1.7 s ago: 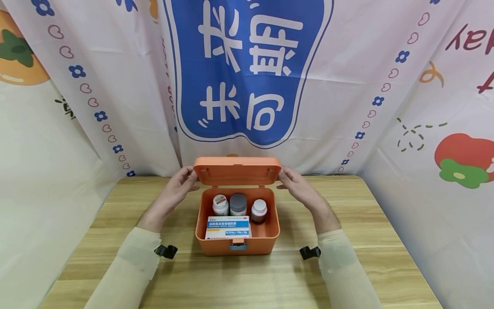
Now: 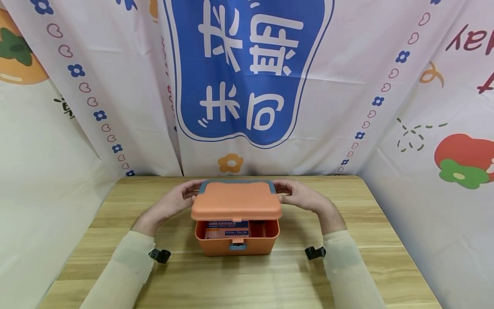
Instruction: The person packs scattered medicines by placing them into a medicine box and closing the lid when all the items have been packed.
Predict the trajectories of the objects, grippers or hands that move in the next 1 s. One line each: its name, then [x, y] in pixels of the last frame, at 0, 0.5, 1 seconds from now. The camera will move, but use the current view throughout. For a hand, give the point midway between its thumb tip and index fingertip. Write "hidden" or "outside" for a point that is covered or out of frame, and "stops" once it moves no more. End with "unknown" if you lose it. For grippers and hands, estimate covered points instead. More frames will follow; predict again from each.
orange medicine box lid: [236, 199] [237, 206] [237, 210]

